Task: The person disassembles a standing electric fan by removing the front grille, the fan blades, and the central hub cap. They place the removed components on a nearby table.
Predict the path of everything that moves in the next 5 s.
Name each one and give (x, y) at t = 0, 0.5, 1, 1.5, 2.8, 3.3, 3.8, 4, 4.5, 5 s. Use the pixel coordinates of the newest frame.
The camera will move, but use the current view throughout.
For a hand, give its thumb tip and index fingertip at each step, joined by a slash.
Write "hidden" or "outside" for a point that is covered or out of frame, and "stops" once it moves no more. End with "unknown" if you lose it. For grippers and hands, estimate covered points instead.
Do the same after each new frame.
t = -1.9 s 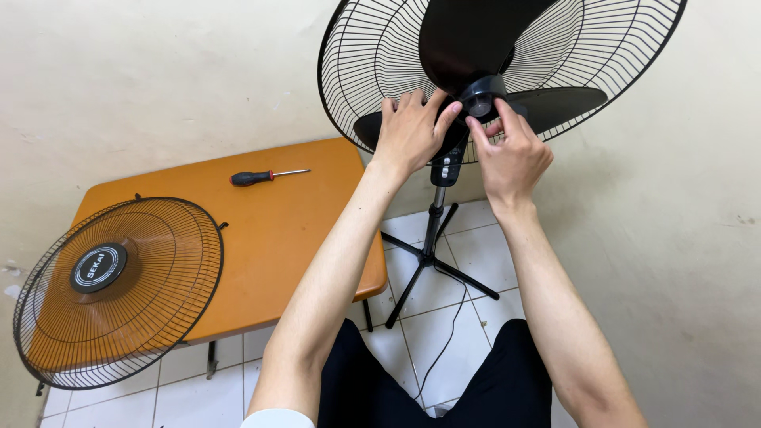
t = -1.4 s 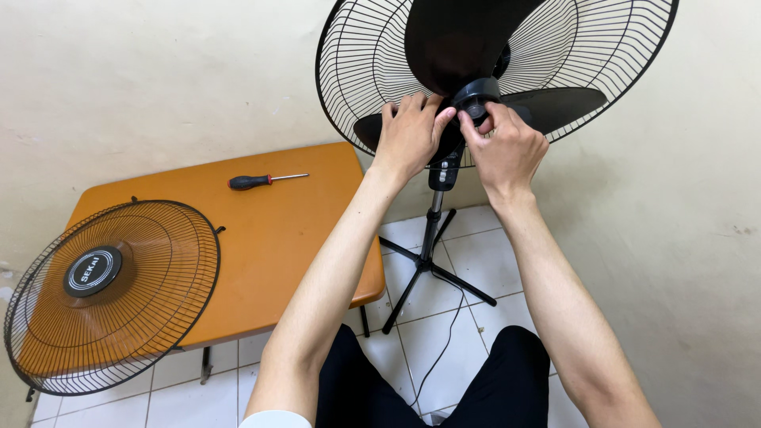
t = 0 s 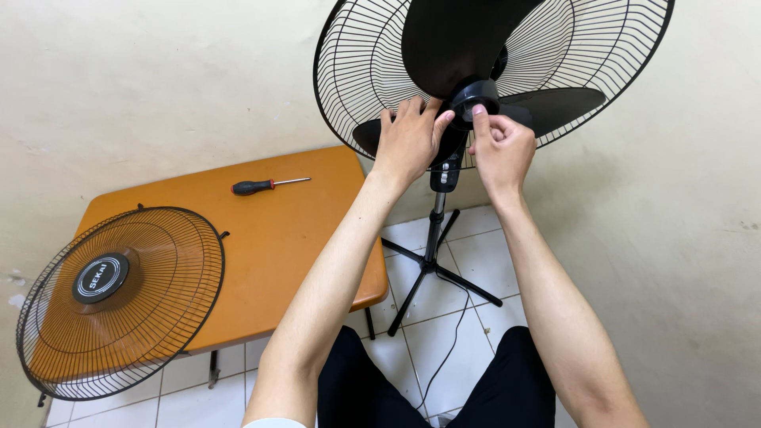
right hand: (478, 107)/(473, 127) (481, 107)/(468, 131) (477, 113)/(477, 127) (474, 124)/(488, 114) (482, 134)/(490, 117) (479, 135)/(490, 114) (480, 136)/(492, 116) (475, 136)/(488, 111) (476, 138)/(487, 116) (455, 132)/(480, 107)

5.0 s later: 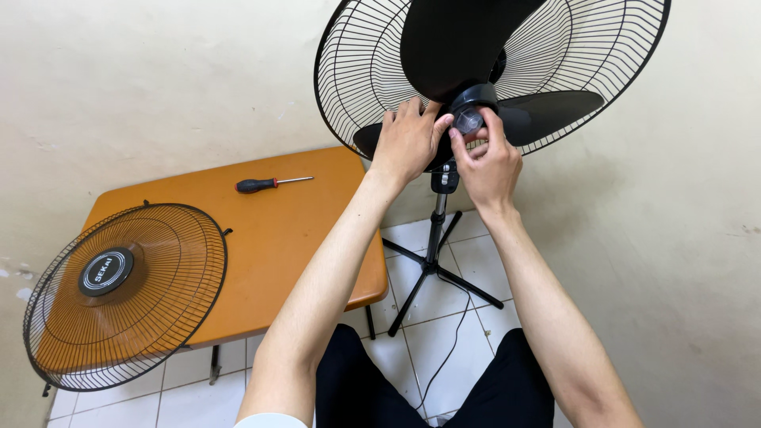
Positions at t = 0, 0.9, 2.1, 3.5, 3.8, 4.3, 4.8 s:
clear plastic hub cap: (468, 121) (472, 131) (473, 130) (394, 148) (383, 158) (358, 170) (339, 187)
left hand: (448, 119)/(438, 94) (445, 119)/(430, 95) (446, 116)/(425, 92) (388, 154)/(388, 143) (378, 161)/(379, 153) (362, 173)/(359, 166) (359, 200)/(348, 177)
right hand: (454, 133)/(478, 109) (464, 141)/(483, 120) (466, 143)/(484, 119) (417, 160)/(415, 148) (409, 161)/(409, 150) (388, 175)/(389, 168) (372, 191)/(371, 180)

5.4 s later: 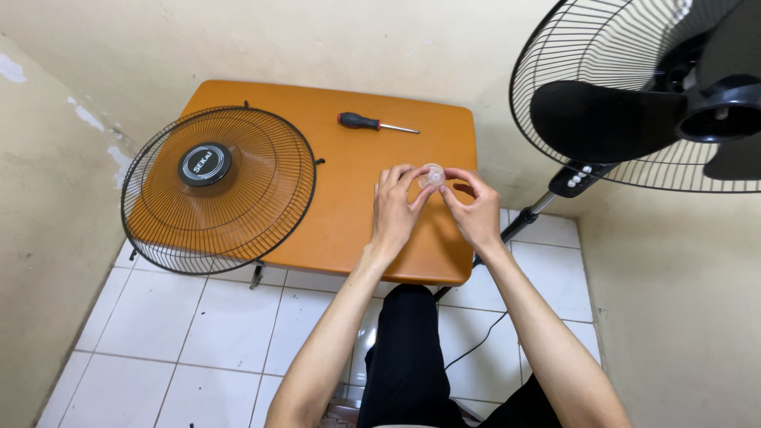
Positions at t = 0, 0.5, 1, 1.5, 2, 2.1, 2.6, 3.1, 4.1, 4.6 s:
clear plastic hub cap: (433, 177) (348, 226) (330, 236) (329, 230) stops
black three-blade fan propeller: (717, 113) (717, 113) (717, 113) (717, 113) (717, 113) (717, 113) (717, 113) (706, 117) (697, 119) (691, 119)
left hand: (432, 191)/(425, 170) (353, 236)/(344, 220) (338, 247)/(327, 233) (346, 234)/(335, 222) (411, 213)/(400, 187) (429, 212)/(419, 183) (543, 208)/(551, 173) (642, 132)/(643, 81) (658, 126)/(652, 96) (652, 126)/(649, 89)
right hand: (444, 186)/(446, 171) (366, 232)/(361, 219) (349, 239)/(344, 226) (365, 233)/(366, 215) (430, 209)/(435, 184) (449, 207)/(456, 181) (565, 205)/(583, 180) (713, 146)/(751, 122) (679, 132)/(727, 119) (686, 141)/(722, 119)

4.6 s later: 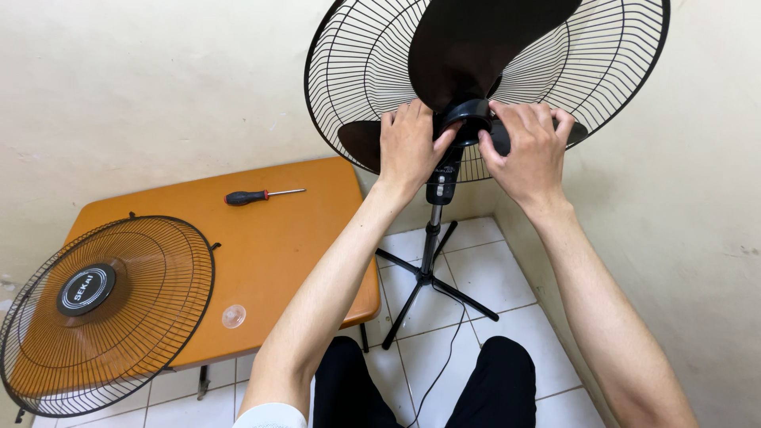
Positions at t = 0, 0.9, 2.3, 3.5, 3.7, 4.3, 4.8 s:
black three-blade fan propeller: (465, 119) (456, 122) (458, 133) (459, 131) (460, 134) (427, 151) (387, 172)
left hand: (456, 130)/(437, 103) (445, 130)/(427, 107) (445, 144)/(430, 123) (447, 141)/(428, 116) (448, 143)/(431, 116) (416, 147)/(399, 143) (382, 167)/(367, 168)
right hand: (482, 133)/(494, 109) (473, 137)/(484, 110) (477, 148)/(490, 124) (474, 149)/(487, 126) (476, 150)/(487, 127) (477, 151)/(503, 121) (510, 140)/(516, 124)

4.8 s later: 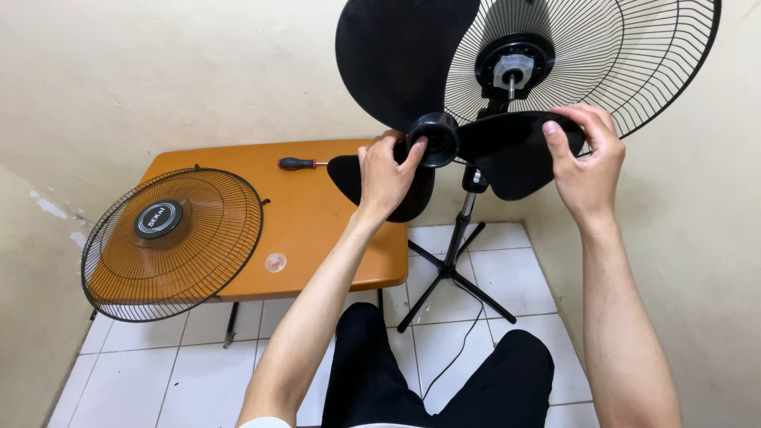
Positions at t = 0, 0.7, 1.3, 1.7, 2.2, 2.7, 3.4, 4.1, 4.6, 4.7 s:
black three-blade fan propeller: (433, 140) (424, 155) (382, 180) (351, 178) (359, 192) (369, 207) (376, 229) (384, 262) (373, 232) (371, 217)
left hand: (426, 141)/(411, 142) (369, 117)/(340, 87) (344, 131)/(336, 98) (368, 201)/(391, 178) (364, 202)/(354, 173) (351, 201)/(332, 209) (368, 212)/(347, 217) (392, 252)/(379, 238) (369, 221)/(360, 194) (357, 217)/(333, 190)
right hand: (549, 126)/(557, 112) (544, 128)/(545, 124) (518, 138)/(519, 125) (452, 135)/(438, 139) (462, 154)/(447, 146) (481, 148)/(460, 144) (436, 181)/(439, 178) (403, 189)/(420, 143) (461, 142)/(464, 156) (479, 139)/(478, 156)

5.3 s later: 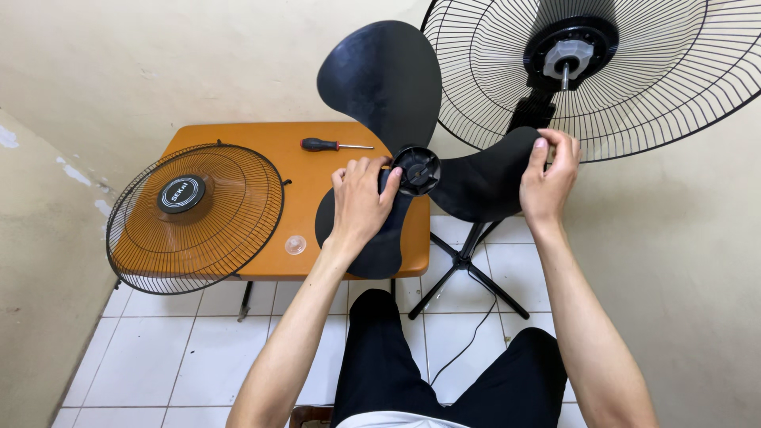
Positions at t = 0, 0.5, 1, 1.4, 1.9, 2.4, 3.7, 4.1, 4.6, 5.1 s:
black three-blade fan propeller: (415, 171) (461, 209) (463, 220) (417, 189) (380, 159) (364, 174) (344, 192) (340, 202) (344, 206) (343, 199)
left hand: (400, 172)/(388, 160) (437, 209)/(417, 194) (438, 218)/(419, 197) (399, 187)/(382, 174) (357, 174)/(361, 173) (280, 159)/(301, 156) (322, 206)/(312, 193) (327, 211)/(311, 199) (294, 223)/(295, 209) (310, 272)/(316, 248)
right hand: (540, 139)/(540, 135) (505, 180)/(506, 173) (507, 204)/(512, 198) (444, 223)/(459, 172) (440, 197)/(431, 184) (418, 182)/(417, 174) (372, 214)/(373, 213) (360, 228)/(362, 227) (367, 235)/(369, 227) (343, 236)/(341, 218)

